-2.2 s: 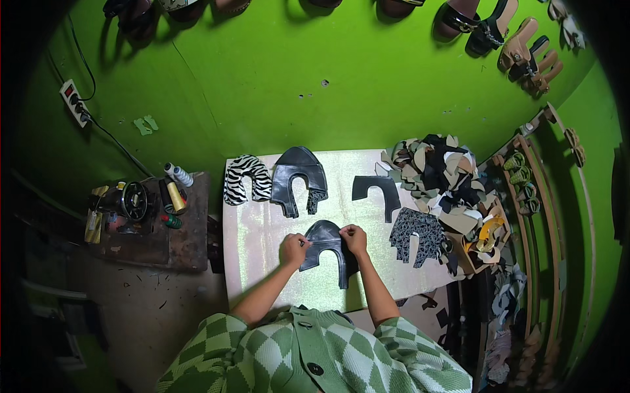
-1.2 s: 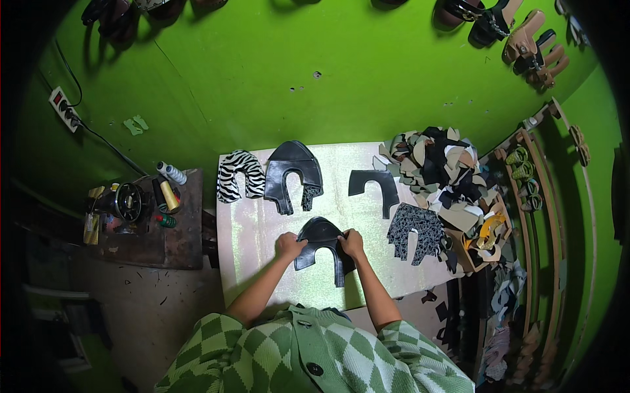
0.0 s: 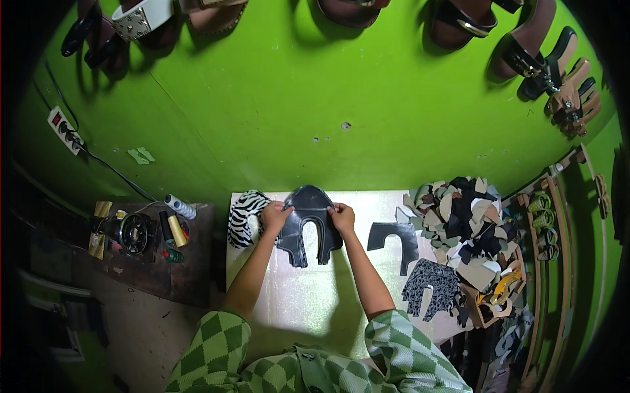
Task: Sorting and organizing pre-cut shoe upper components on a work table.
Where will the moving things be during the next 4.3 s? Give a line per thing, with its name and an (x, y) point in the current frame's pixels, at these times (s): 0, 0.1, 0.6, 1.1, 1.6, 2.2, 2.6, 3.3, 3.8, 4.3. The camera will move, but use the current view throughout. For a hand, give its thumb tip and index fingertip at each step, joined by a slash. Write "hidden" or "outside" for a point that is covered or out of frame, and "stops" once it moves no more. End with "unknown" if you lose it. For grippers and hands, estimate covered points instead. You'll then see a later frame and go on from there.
black U-shaped leather piece: (395, 231) (395, 231) (395, 231) (395, 231) (395, 231) (395, 231) (395, 231) (395, 231) (394, 235) (426, 271)
left hand: (293, 208)/(282, 205) (294, 208)/(282, 204) (293, 208)/(285, 203) (293, 207)/(289, 203) (292, 207)/(289, 202) (290, 206)/(288, 201) (291, 208)/(289, 198) (290, 217)/(285, 203) (286, 284)/(276, 269) (307, 305)/(299, 290)
right hand: (327, 208)/(332, 207) (328, 205)/(333, 205) (328, 207)/(333, 203) (327, 203)/(333, 200) (326, 197)/(329, 198) (325, 196)/(328, 197) (325, 203)/(330, 197) (345, 212)/(352, 205) (398, 251)/(415, 244) (433, 288)/(440, 284)

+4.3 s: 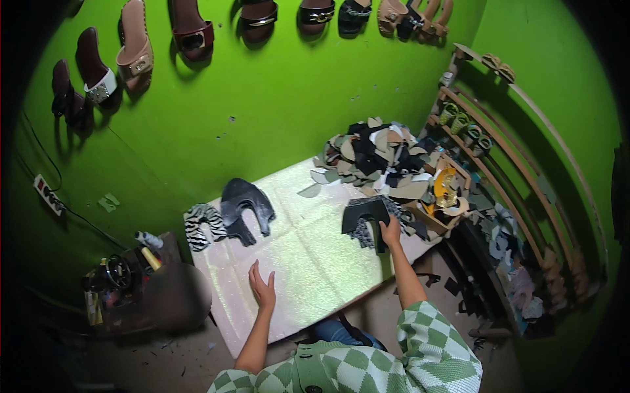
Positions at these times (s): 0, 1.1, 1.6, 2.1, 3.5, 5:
black U-shaped leather piece: (366, 211) (355, 213) (372, 191) (389, 189) (434, 175) (437, 171)
grey leopard-print uppers: (390, 208) (353, 204) (369, 182) (387, 180) (434, 169) (438, 160)
black leather scraps: hidden hidden hidden hidden (365, 160) (377, 146)
left hand: (271, 274)/(257, 261) (343, 223)/(334, 218) (358, 199)/(349, 200) (375, 204)/(368, 201) (374, 216)/(369, 205) (367, 183)/(346, 166)
right hand: (380, 222)/(385, 216) (368, 216)/(369, 205) (381, 192)/(387, 180) (402, 188)/(403, 175) (436, 196)/(435, 177) (377, 130)/(381, 130)

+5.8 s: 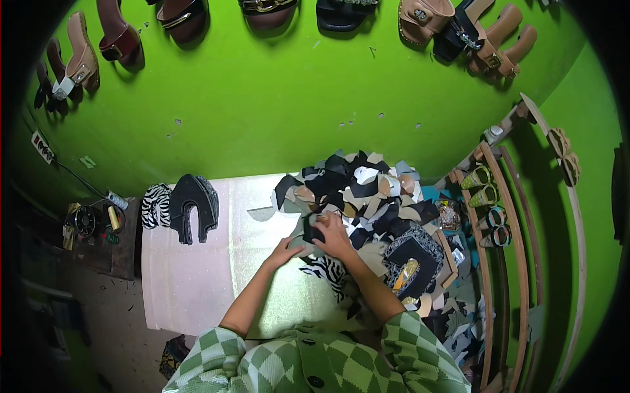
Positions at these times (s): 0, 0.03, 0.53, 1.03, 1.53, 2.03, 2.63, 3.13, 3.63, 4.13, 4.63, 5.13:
bunch of olive green uppers: (303, 236) (300, 235) (313, 230) (323, 230) (316, 230) (300, 282) (270, 289) (272, 291) (273, 290) (264, 240) (253, 245) (253, 245)
olive green U-shaped piece: hidden hidden hidden hidden hidden hidden hidden hidden hidden (303, 227) (293, 242) (275, 226)
left hand: (304, 248)/(304, 241) (299, 246)/(300, 241) (310, 230)/(305, 222) (312, 232)/(310, 221) (310, 231)/(308, 223) (250, 223)/(263, 219) (272, 276)/(266, 269) (271, 281)/(265, 277) (277, 284)/(269, 283) (258, 244)/(244, 237) (281, 231)/(282, 225) (259, 227)/(266, 232)
right hand: (319, 238)/(317, 221) (322, 238)/(321, 223) (365, 217)/(367, 210) (348, 243)/(343, 240) (316, 227)/(318, 220) (307, 249)/(307, 242) (294, 270)/(300, 261) (306, 274)/(307, 267) (292, 283)/(300, 279) (299, 236)/(308, 225) (293, 248)/(284, 238) (289, 241)/(289, 228)

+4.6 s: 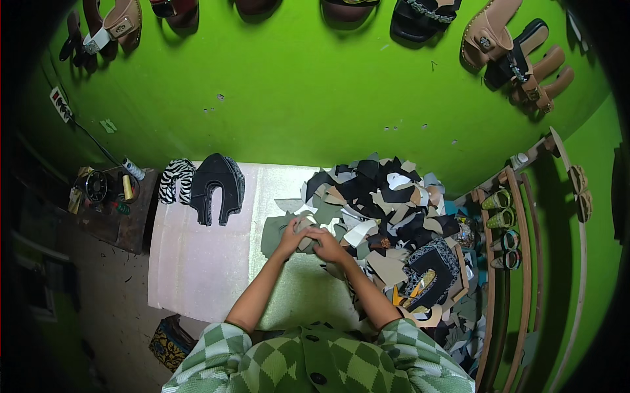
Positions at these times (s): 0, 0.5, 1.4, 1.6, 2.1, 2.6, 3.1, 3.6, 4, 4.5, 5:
olive green U-shaped piece: (313, 237) (300, 218) (299, 256) (308, 255) (292, 265) (278, 230) hidden hidden hidden hidden hidden
olive green U-shaped piece: hidden hidden hidden hidden hidden (315, 208) (310, 244) (299, 244) (285, 240) (281, 231) (281, 231)
left hand: (303, 224)/(304, 219) (284, 219)/(290, 224) (285, 255)/(288, 256) (290, 267)/(293, 263) (283, 264)/(286, 259) (272, 229)/(267, 216) (304, 242)/(304, 242) (292, 250)/(292, 248) (272, 241)/(273, 239) (267, 247)/(258, 238) (267, 241)/(261, 232)
right hand: (313, 243)/(305, 231) (311, 236)/(312, 222) (313, 261)/(307, 260) (323, 253)/(328, 249) (310, 260)/(319, 254) (312, 222)/(311, 218) (311, 251)/(313, 246) (314, 259)/(321, 231) (311, 241)/(310, 237) (331, 210)/(323, 199) (350, 193)/(345, 182)

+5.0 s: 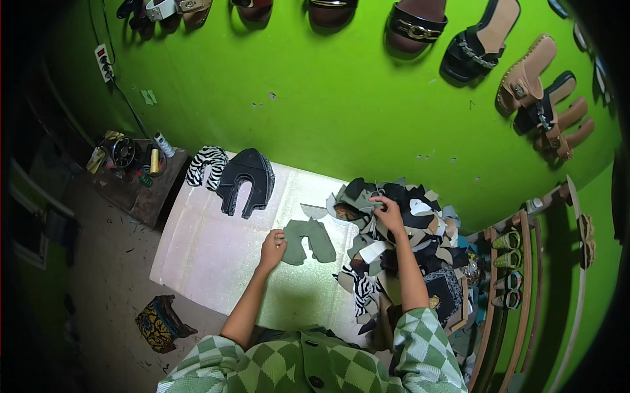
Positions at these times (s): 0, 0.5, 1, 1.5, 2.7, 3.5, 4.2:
olive green U-shaped piece: (365, 201) (398, 204) (343, 240) (315, 253) (304, 236) (302, 236) (306, 233)
left hand: (286, 242)/(282, 232) (306, 250)/(306, 242) (331, 267)/(330, 253) (309, 255)/(308, 247) (288, 237)/(285, 234) (288, 251)/(282, 247) (291, 240)/(282, 233)
right hand: (375, 211)/(371, 200) (409, 210)/(406, 202) (348, 231)/(347, 238) (330, 248)/(335, 241) (316, 240)/(317, 237) (320, 235)/(324, 233) (318, 232)/(326, 225)

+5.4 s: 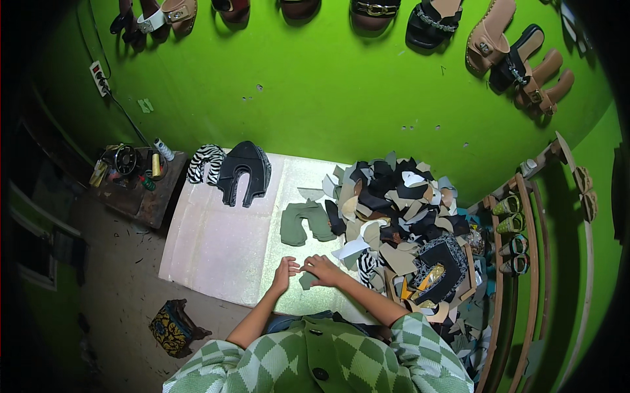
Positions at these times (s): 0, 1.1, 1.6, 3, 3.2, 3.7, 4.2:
bunch of olive green uppers: (305, 214) (308, 215) (305, 214) (306, 213) (304, 206) (312, 203) (309, 198)
olive green U-shaped piece: (305, 215) (308, 216) (305, 215) (306, 214) (304, 206) (312, 204) (309, 203)
left hand: (286, 258)/(296, 260) (297, 227)/(287, 216) (331, 255)/(330, 244) (303, 246)/(293, 222) (305, 235)/(295, 212) (303, 198)/(300, 192) (293, 214)/(290, 212)
right hand: (313, 283)/(305, 269) (347, 243)/(342, 234) (377, 242)/(378, 233) (331, 231)/(334, 212) (320, 222)/(323, 204) (327, 207)/(328, 204) (324, 221)/(324, 220)

